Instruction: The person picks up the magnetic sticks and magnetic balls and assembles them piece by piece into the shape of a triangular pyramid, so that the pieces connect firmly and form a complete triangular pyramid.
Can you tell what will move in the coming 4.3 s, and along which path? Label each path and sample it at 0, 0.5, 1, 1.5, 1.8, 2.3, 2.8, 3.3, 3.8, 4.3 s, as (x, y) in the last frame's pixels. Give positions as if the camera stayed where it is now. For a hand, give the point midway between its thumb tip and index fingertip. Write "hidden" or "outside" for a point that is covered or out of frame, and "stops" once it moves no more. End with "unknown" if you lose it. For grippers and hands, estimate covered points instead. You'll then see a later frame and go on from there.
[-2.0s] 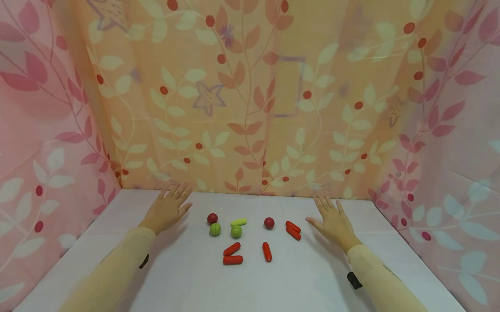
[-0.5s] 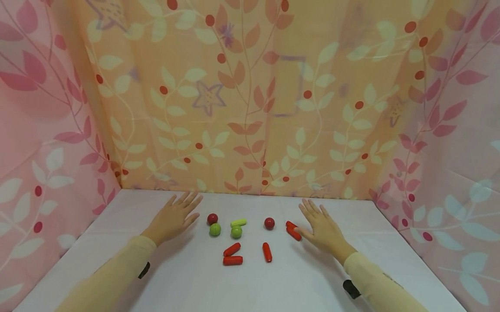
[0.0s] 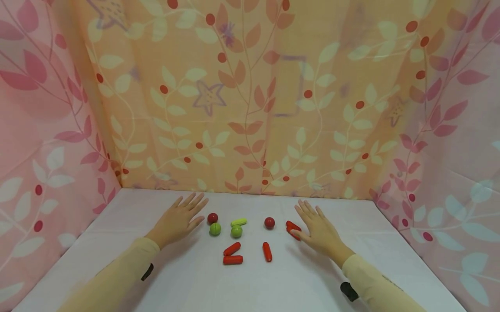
left hand: (203, 212) (207, 214) (212, 219) unknown
right hand: (293, 220) (288, 223) (282, 226) (279, 226) (277, 227) (273, 228) (271, 227) (271, 226) (270, 230) (268, 234)

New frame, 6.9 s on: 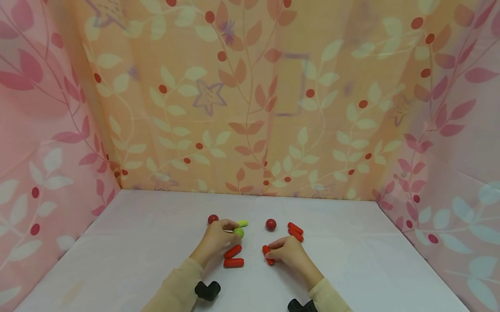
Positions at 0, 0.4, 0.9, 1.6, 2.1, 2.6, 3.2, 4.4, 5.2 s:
green magnetic ball: (238, 233) (239, 233) (242, 235) (244, 233) (246, 233) stops
red magnetic stick: (268, 255) (267, 256) (267, 254) (266, 241) (265, 240) (264, 239) stops
right hand: (266, 254) (265, 256) (265, 253) (265, 242) (263, 241) (262, 240) stops

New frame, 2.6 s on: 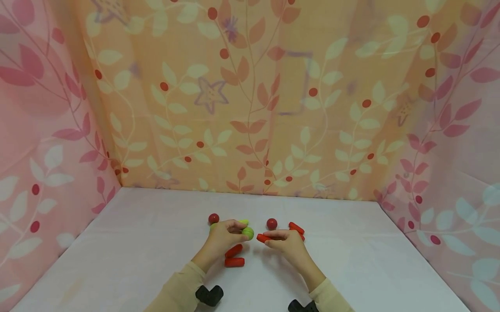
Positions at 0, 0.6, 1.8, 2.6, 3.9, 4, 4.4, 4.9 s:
red magnetic stick: (266, 239) (265, 239) (264, 237) (263, 237) (262, 239) (262, 240) (264, 243) (268, 250)

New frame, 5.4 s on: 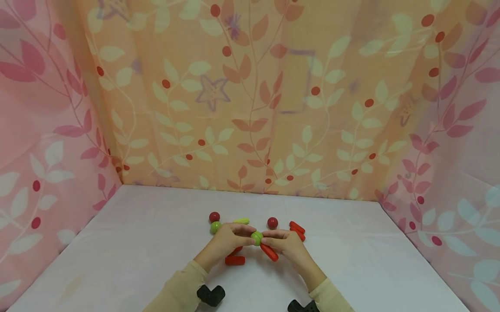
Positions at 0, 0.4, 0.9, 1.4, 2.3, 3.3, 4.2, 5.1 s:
red magnetic stick: (235, 250) (235, 250) (235, 250) (235, 250) (235, 250) (235, 249) (241, 246) (249, 247)
left hand: (256, 238) (257, 238) (257, 241) (247, 239) (238, 244) (236, 251) (242, 248) (250, 249)

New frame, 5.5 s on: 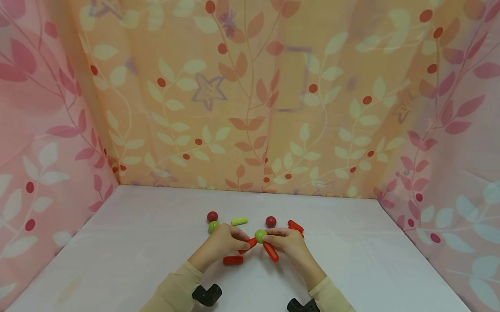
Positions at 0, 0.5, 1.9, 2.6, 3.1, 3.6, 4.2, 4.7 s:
red magnetic stick: (271, 251) (270, 252) (269, 250) (264, 255) stops
red magnetic stick: (248, 246) (248, 247) (250, 238) (250, 235) stops
left hand: (249, 248) (250, 248) (248, 240) (248, 236) (246, 234) (221, 218) (210, 223) (211, 227)

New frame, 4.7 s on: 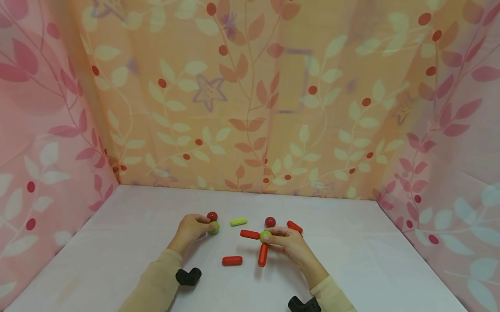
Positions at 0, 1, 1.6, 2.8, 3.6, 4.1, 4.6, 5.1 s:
green magnetic ball: (213, 228) (230, 230) (235, 231) (240, 234) (239, 232) stops
left hand: (210, 227) (229, 231) (235, 233) (240, 236) (240, 232) stops

